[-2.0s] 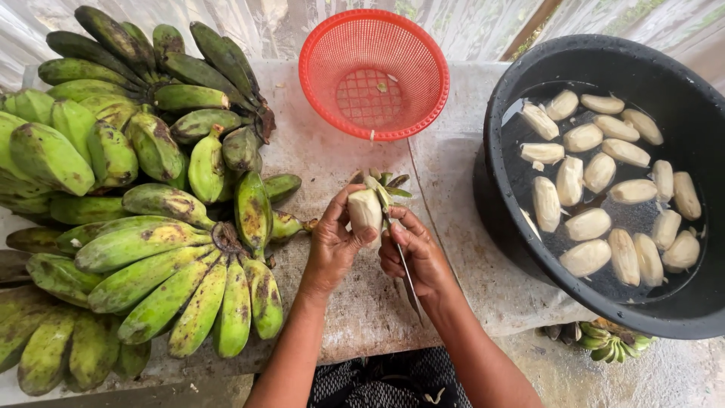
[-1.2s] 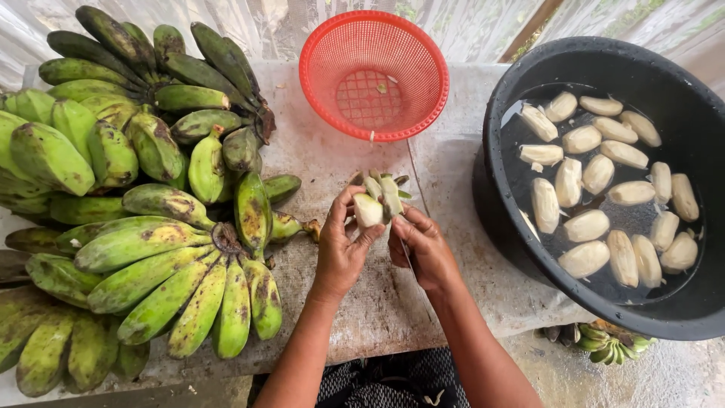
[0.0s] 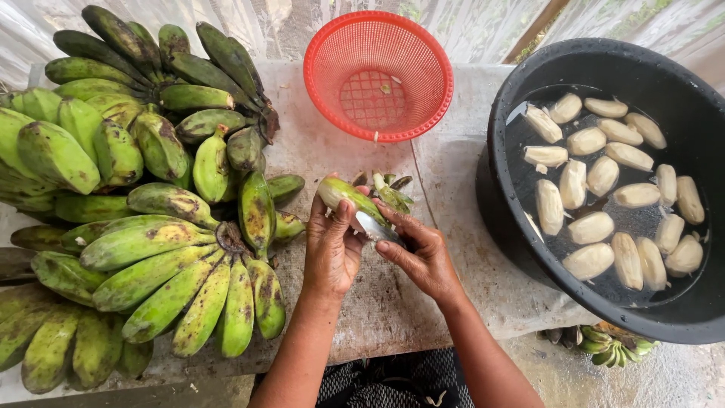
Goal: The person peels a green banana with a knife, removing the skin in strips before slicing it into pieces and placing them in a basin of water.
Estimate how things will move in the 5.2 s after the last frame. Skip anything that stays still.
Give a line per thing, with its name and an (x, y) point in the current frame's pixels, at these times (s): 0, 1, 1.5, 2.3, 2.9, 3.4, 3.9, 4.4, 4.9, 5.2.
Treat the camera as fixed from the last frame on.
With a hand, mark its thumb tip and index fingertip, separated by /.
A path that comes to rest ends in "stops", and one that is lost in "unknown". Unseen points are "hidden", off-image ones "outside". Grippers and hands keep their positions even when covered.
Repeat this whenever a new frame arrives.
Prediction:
kitchen knife: (386, 235) (399, 250) (400, 257) (409, 238) (424, 249) (386, 227) (406, 251) (405, 254) (384, 242) (384, 244)
left hand: (343, 203)/(338, 176) (373, 230)/(348, 182) (377, 228)/(351, 184) (370, 230)/(355, 185) (329, 207)/(325, 180) (341, 208)/(331, 179) (353, 216)/(340, 180) (347, 212)/(335, 178) (326, 199)/(334, 179) (328, 199)/(334, 184)
right hand: (378, 249)/(380, 208) (385, 245)/(385, 192) (386, 237)/(375, 202) (402, 214)/(384, 201) (399, 204)/(389, 190) (378, 237)/(377, 205) (395, 233)/(388, 191) (394, 235)/(383, 204) (374, 261)/(383, 198) (374, 265)/(373, 210)

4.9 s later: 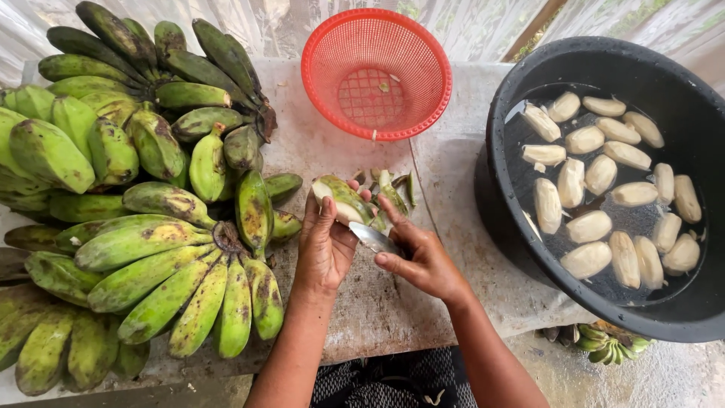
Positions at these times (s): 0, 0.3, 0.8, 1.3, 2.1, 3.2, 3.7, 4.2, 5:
small plantain banana: (341, 201) (345, 204) (343, 202) (348, 206) (350, 206) (349, 206) (352, 209) (361, 209) (362, 211)
kitchen knife: (383, 243) (383, 244) (384, 255) (400, 264) (382, 234) (378, 233) (386, 264) (410, 249) (397, 261)
left hand: (325, 199)/(332, 179) (327, 199)/(333, 184) (338, 206)/(330, 176) (331, 205)/(337, 179) (336, 213)/(333, 182) (336, 209)/(336, 182) (344, 214)/(338, 188) (348, 215)/(344, 183) (373, 225)/(354, 192)
right hand: (373, 261)/(382, 199) (373, 265)/(372, 211) (377, 250)/(379, 213) (399, 240)/(381, 215) (377, 247)/(380, 204) (374, 242)/(370, 221) (373, 241)/(374, 206) (402, 210)/(387, 194) (380, 233)/(374, 202)

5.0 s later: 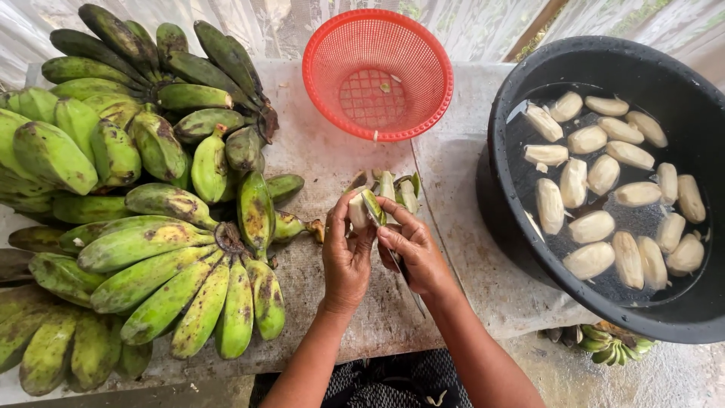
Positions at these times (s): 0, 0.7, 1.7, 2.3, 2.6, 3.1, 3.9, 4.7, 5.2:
kitchen knife: (398, 261) (424, 235) (404, 256) (384, 242) (385, 239) (390, 248) (408, 213) (391, 237) (389, 247)
left hand: (373, 225)/(354, 192) (335, 215)/(337, 184) (358, 226)/(345, 184) (343, 209)/(337, 186) (346, 211)/(329, 189) (330, 199)/(344, 176) (352, 193)/(369, 181) stops
right hand: (380, 233)/(374, 202) (419, 201)/(397, 200) (399, 214)/(385, 195) (369, 256)/(384, 203) (375, 257)/(386, 211) (377, 265)/(387, 209) (408, 220)/(401, 215) (391, 246)/(400, 242) (388, 257)/(397, 257)

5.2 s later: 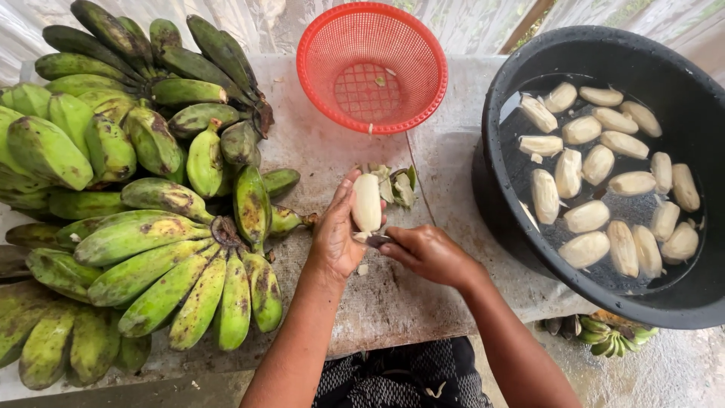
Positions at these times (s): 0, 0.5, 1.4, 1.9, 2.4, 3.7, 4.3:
kitchen knife: (383, 241) (406, 214) (394, 211) (386, 224) (397, 205) (392, 214) (376, 248)
left hand: (348, 189)/(358, 171) (334, 186)/(358, 174) (352, 196)/(364, 176) (358, 196)/(365, 177) (341, 181)/(363, 176) (353, 196)/(360, 182) (352, 195)/(362, 182)
right hand: (382, 252)/(391, 251) (394, 199)/(393, 217) (387, 213)/(384, 218) (381, 231)/(379, 234) (393, 208)/(391, 218) (389, 225)/(384, 218) (364, 257)/(370, 254)

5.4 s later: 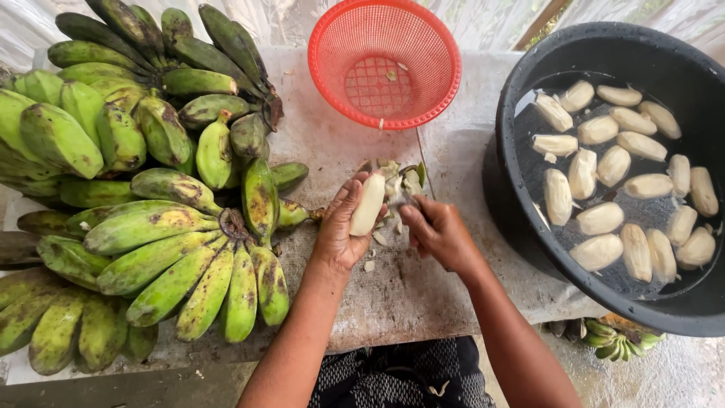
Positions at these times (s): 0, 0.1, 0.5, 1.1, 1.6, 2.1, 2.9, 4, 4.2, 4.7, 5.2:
small plantain banana: (367, 204) (372, 208) (367, 204) (369, 204) (369, 200) (364, 198) (363, 204) (378, 217) (367, 204) (368, 214) (362, 208)
kitchen knife: (406, 203) (409, 194) (388, 226) (386, 214) (405, 194) (404, 211) (394, 200) (432, 230) (431, 240) (397, 206) (393, 213)
left hand: (354, 181)/(367, 174) (349, 182)/(370, 179) (353, 181)/(362, 171) (359, 185)/(355, 161) (357, 185)/(367, 170) (354, 189)/(365, 169) (383, 213)/(362, 181) (393, 228)/(379, 207) (364, 206)/(365, 180) (357, 208)/(368, 188) (357, 206)/(360, 184)
right hand: (402, 210)/(400, 224) (399, 195)/(404, 213) (376, 233)/(379, 236) (382, 223)/(386, 237) (399, 200)/(399, 206) (421, 212)/(393, 211) (395, 210)/(386, 195) (428, 193)/(401, 188) (419, 206)/(404, 173) (397, 221)/(390, 187) (390, 229)/(392, 190)

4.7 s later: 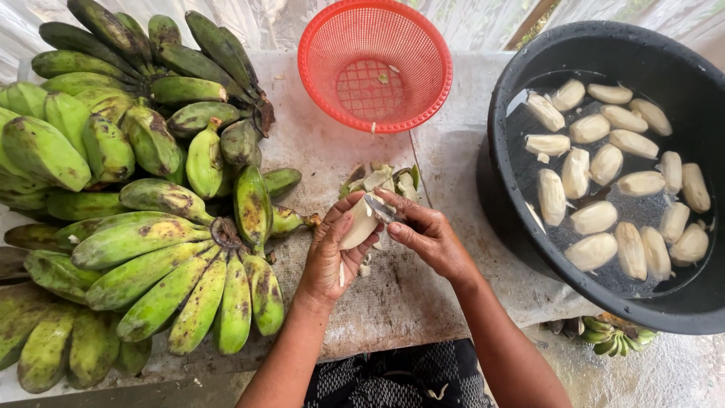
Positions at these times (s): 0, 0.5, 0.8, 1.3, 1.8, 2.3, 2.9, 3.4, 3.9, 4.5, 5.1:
small plantain banana: (359, 222) (353, 216) (359, 217) (365, 226) (358, 228) (351, 208) (355, 212) (365, 223) (359, 210) (361, 203) (361, 204)
kitchen knife: (389, 213) (385, 220) (404, 213) (397, 225) (403, 239) (414, 236) (380, 228) (416, 240) (401, 199) (385, 219) (390, 213)
left hand: (348, 216)/(359, 196) (348, 215)/(351, 192) (346, 215)/(354, 194) (348, 216)/(369, 208) (343, 213)/(365, 212) (329, 197)/(357, 180) (338, 209)/(356, 186) (353, 223)/(368, 194) (343, 199)/(360, 180) (342, 196)/(359, 176) (346, 200)/(355, 178)
right hand: (389, 229)/(381, 195) (382, 236)/(384, 197) (403, 211)/(394, 187) (400, 237)/(379, 200) (393, 236)/(375, 208) (409, 206)/(407, 172) (371, 243)/(383, 185) (399, 211)/(386, 189) (397, 205)/(398, 211) (380, 228)/(377, 223) (387, 226)/(386, 225)

